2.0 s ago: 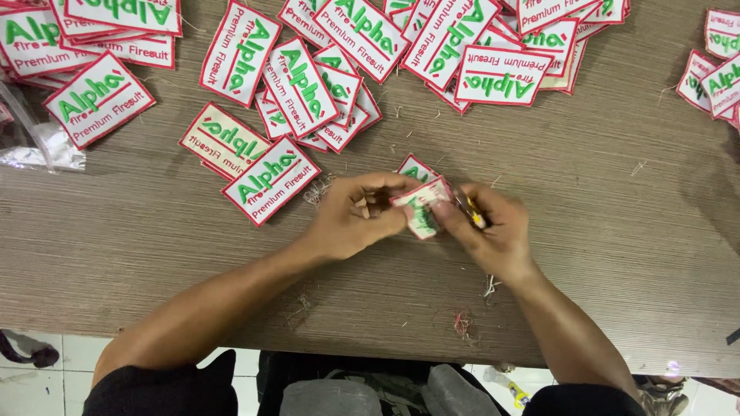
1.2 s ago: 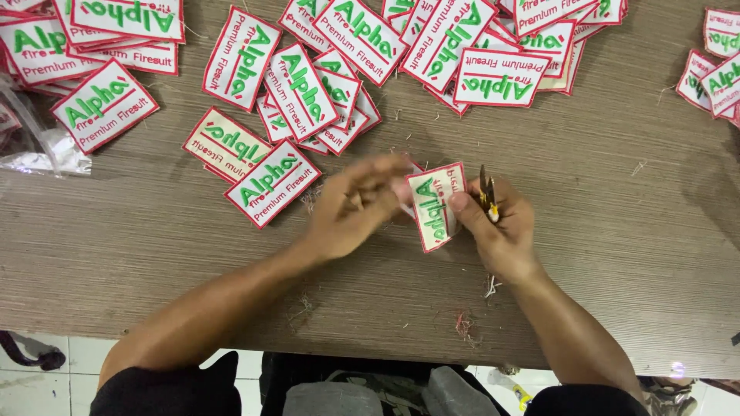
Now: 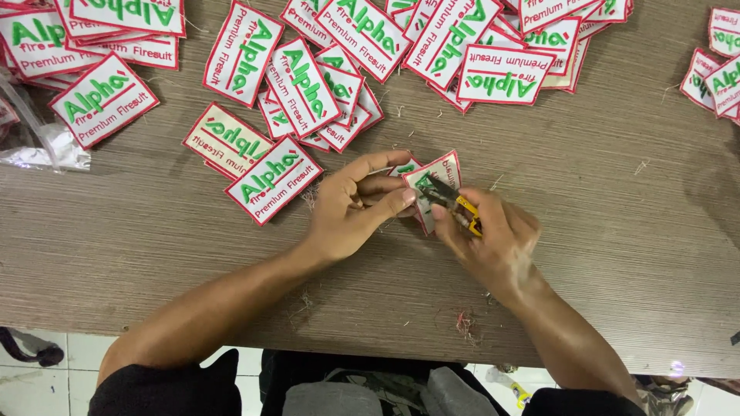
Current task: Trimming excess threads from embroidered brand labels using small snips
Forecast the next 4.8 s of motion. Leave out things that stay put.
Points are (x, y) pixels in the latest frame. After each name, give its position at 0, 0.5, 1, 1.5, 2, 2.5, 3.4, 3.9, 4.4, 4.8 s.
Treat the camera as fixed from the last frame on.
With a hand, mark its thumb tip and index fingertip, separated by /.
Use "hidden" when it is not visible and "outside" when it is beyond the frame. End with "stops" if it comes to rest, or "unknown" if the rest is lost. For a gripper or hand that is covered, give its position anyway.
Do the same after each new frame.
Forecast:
red-bordered embroidered Alpha label: (435, 191) (436, 193) (443, 199) (425, 203) (416, 217) (413, 227) (423, 214) (429, 198) (421, 214) (425, 200)
yellow-handled thread snips: (456, 203) (460, 200) (486, 202) (459, 206) (454, 204) (457, 204) (484, 200) (489, 202) (466, 196) (460, 205)
left hand: (409, 196)/(407, 158) (413, 197)/(409, 160) (378, 158)/(388, 142) (407, 193)/(416, 178) (408, 204)/(419, 188) (410, 209)/(420, 193) (394, 178)/(408, 172) (413, 207)/(419, 184) (423, 211)/(433, 189) (414, 207)/(422, 186)
right hand: (436, 204)/(462, 194) (445, 202)/(462, 202) (460, 187)/(465, 198) (441, 212)/(468, 200) (440, 211)/(465, 201) (442, 208)/(465, 195) (447, 193)/(447, 200) (481, 212)/(487, 192) (446, 204)/(468, 196) (443, 209)/(458, 211)

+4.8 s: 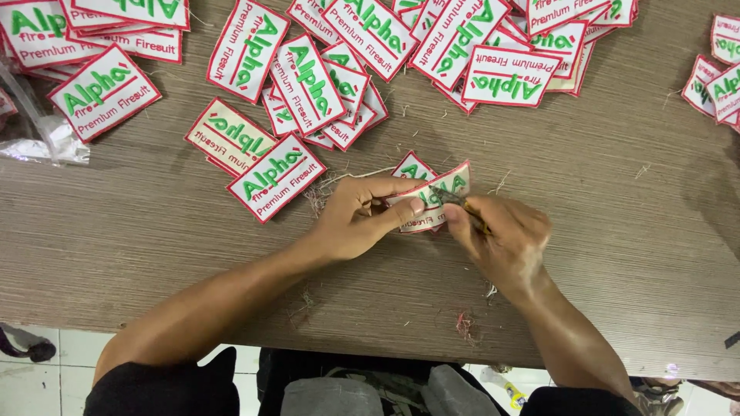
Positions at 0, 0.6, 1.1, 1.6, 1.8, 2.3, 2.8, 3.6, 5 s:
red-bordered embroidered Alpha label: (430, 200) (450, 189) (447, 186) (449, 194) (442, 211) (442, 203) (423, 217) (428, 216) (431, 218)
yellow-handled thread snips: (465, 206) (512, 198) (465, 198) (481, 204) (488, 199) (491, 195) (459, 203) (477, 202) (482, 211)
left hand: (420, 207)/(428, 187) (382, 154)/(396, 135) (413, 193)/(424, 176) (418, 196)/(429, 187) (417, 194)/(426, 187) (419, 201)/(403, 146) (414, 209)/(410, 143) (421, 206)/(426, 160) (419, 203)/(421, 158)
right hand: (449, 210)/(463, 212) (483, 182)/(486, 196) (445, 205)/(474, 192) (461, 203)/(480, 200) (459, 195)/(469, 192) (464, 195)/(486, 182) (445, 205)/(462, 212) (464, 214)/(480, 197) (455, 210)/(463, 199)

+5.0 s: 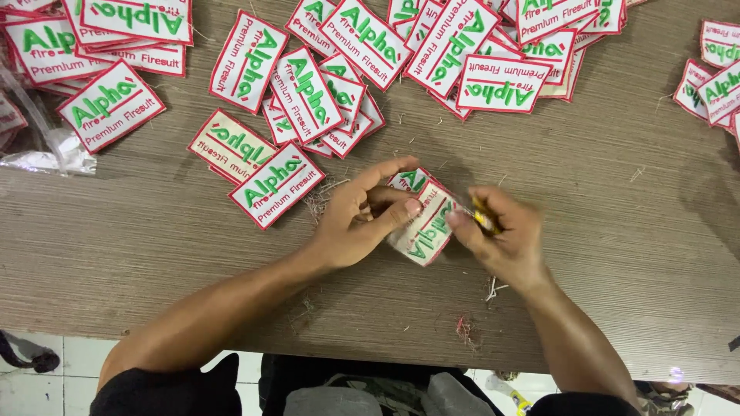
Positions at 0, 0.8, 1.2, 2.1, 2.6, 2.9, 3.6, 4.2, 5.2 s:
red-bordered embroidered Alpha label: (427, 222) (427, 201) (429, 202) (430, 199) (428, 200) (434, 202) (439, 204) (417, 224) (449, 205)
yellow-handled thread snips: (478, 215) (460, 208) (463, 213) (466, 204) (459, 208) (462, 210) (515, 185) (462, 212) (516, 193)
left hand: (415, 208)/(416, 164) (416, 214)/(422, 176) (422, 210)/(427, 173) (419, 211)/(424, 168) (423, 214)/(425, 172) (423, 215)/(426, 174) (428, 218)/(432, 182) (418, 216)/(426, 204) (426, 234)/(415, 168)
right hand: (452, 214)/(459, 204) (441, 215)/(468, 200) (447, 213)/(471, 201) (450, 207)/(471, 196) (444, 212)/(460, 207) (449, 212)/(462, 213) (468, 190)/(478, 180) (444, 218)/(465, 207) (486, 184)/(484, 185)

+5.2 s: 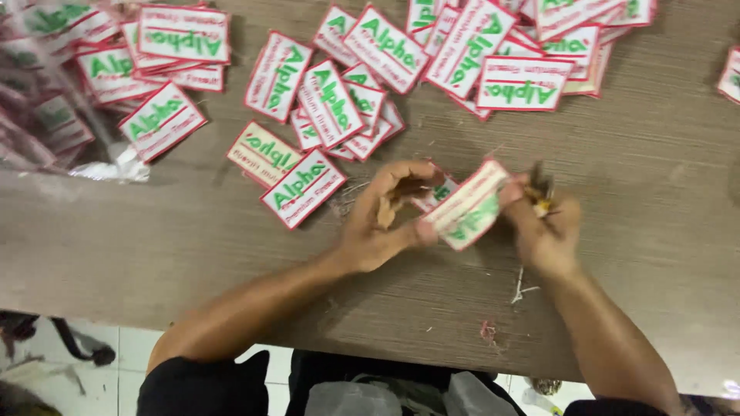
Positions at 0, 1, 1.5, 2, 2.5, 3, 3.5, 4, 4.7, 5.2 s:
red-bordered embroidered Alpha label: (468, 206) (454, 226) (446, 206) (454, 206) (447, 203) (436, 186) (437, 187) (437, 187) (452, 231) (455, 206)
yellow-handled thread snips: (540, 194) (503, 215) (481, 238) (514, 223) (550, 203) (528, 202) (525, 203) (524, 203) (525, 202) (529, 201)
left hand: (443, 234)/(433, 169) (451, 236)/(446, 207) (455, 219)/(456, 203) (453, 219)/(458, 201) (438, 210)/(443, 176) (379, 160)/(431, 158) (387, 163)/(433, 163) (436, 208)/(441, 168) (419, 219)/(440, 240) (442, 225)/(449, 214)
right hand: (508, 185)/(506, 187) (476, 203)/(469, 216) (463, 228)/(467, 206) (488, 207)/(476, 211) (542, 202)/(499, 176) (521, 199)/(481, 172) (518, 197)/(475, 178) (516, 200)/(476, 180) (480, 218)/(486, 200) (509, 195)/(503, 183)

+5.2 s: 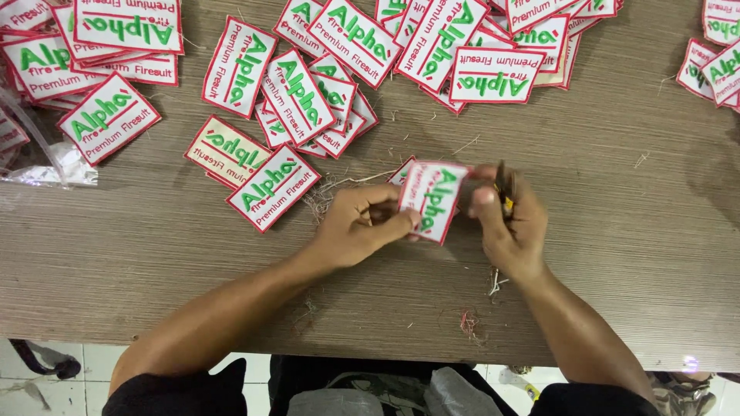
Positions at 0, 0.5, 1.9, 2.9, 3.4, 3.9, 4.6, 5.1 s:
red-bordered embroidered Alpha label: (431, 202) (419, 180) (422, 179) (418, 175) (417, 178) (413, 183) (413, 185) (422, 183)
yellow-handled thread snips: (504, 194) (457, 196) (461, 206) (456, 199) (456, 200) (444, 203) (483, 204) (470, 219)
left hand: (419, 222)/(426, 211) (409, 202)/(412, 184) (410, 206)/(413, 188) (411, 201)/(413, 190) (410, 203)/(413, 187) (403, 195)/(405, 190) (407, 193)/(408, 180) (426, 218)/(423, 186)
right hand: (484, 189)/(478, 176) (447, 203)/(459, 180) (448, 209)/(466, 195) (448, 206)/(460, 186) (447, 208)/(457, 184) (445, 212)/(457, 191) (461, 192)/(476, 192) (443, 208)/(448, 208)

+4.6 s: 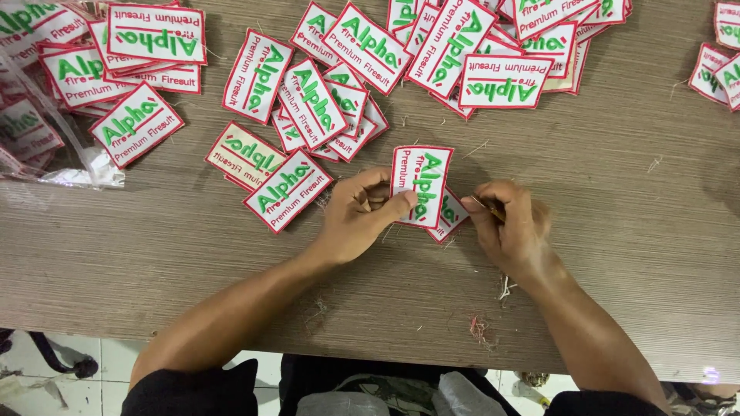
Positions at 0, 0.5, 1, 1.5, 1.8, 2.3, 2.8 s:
red-bordered embroidered Alpha label: (421, 187) (430, 186) (460, 163) (455, 166) (454, 165) (461, 175) (442, 166)
yellow-handled thread snips: (490, 207) (478, 222) (504, 201) (463, 209) (462, 209) (455, 214) (477, 235)
left hand: (415, 195)/(417, 183) (434, 219)/(431, 189) (425, 205)/(429, 191) (421, 204)/(431, 195) (421, 204)/(432, 194) (425, 216)/(433, 206) (427, 214)/(435, 206)
right hand: (469, 195)/(484, 195) (451, 211)/(456, 211) (474, 190)/(475, 201) (448, 212)/(471, 196) (450, 210)/(474, 199) (443, 214)/(462, 200) (441, 213)/(443, 200)

